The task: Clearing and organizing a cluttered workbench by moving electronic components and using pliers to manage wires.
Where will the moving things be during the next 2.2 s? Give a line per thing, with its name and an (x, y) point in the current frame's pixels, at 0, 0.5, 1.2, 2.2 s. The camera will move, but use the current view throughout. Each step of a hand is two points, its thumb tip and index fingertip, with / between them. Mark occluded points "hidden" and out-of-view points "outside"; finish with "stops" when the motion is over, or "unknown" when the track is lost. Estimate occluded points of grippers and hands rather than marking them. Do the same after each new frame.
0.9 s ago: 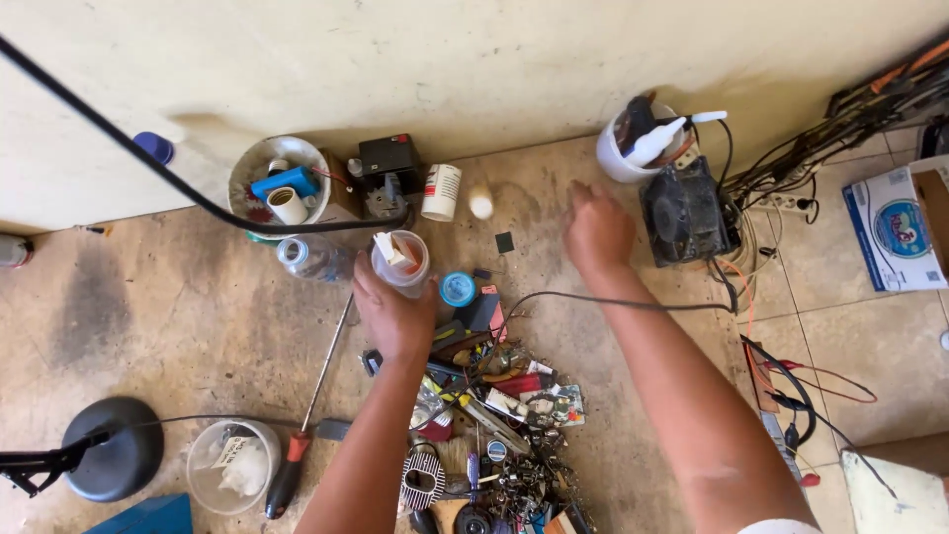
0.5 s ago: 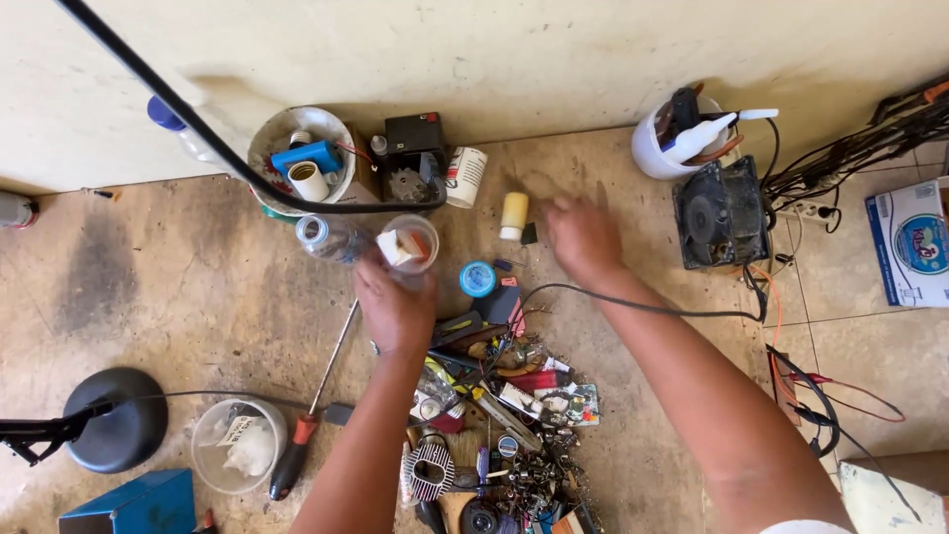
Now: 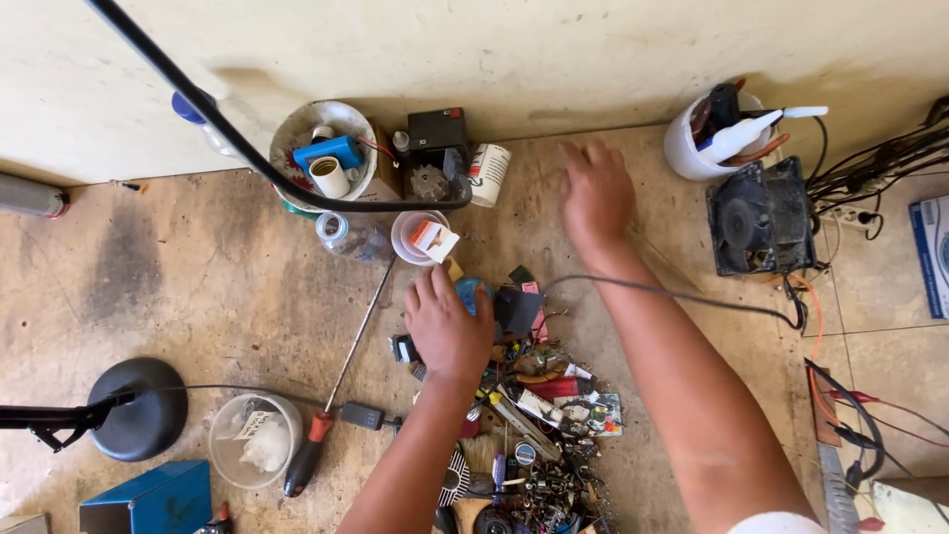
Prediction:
small yellow bottle with white cap: (454, 273) (454, 273) (442, 309) (585, 185)
white bottle with red label: (488, 175) (489, 225) (551, 210) (551, 210)
left hand: (478, 295)/(451, 276) (441, 312)/(437, 271) (446, 324)/(430, 296) (597, 195)/(583, 169)
right hand: (567, 179)/(563, 155) (541, 237)/(527, 230) (625, 226)/(628, 199) (598, 344)/(583, 306)

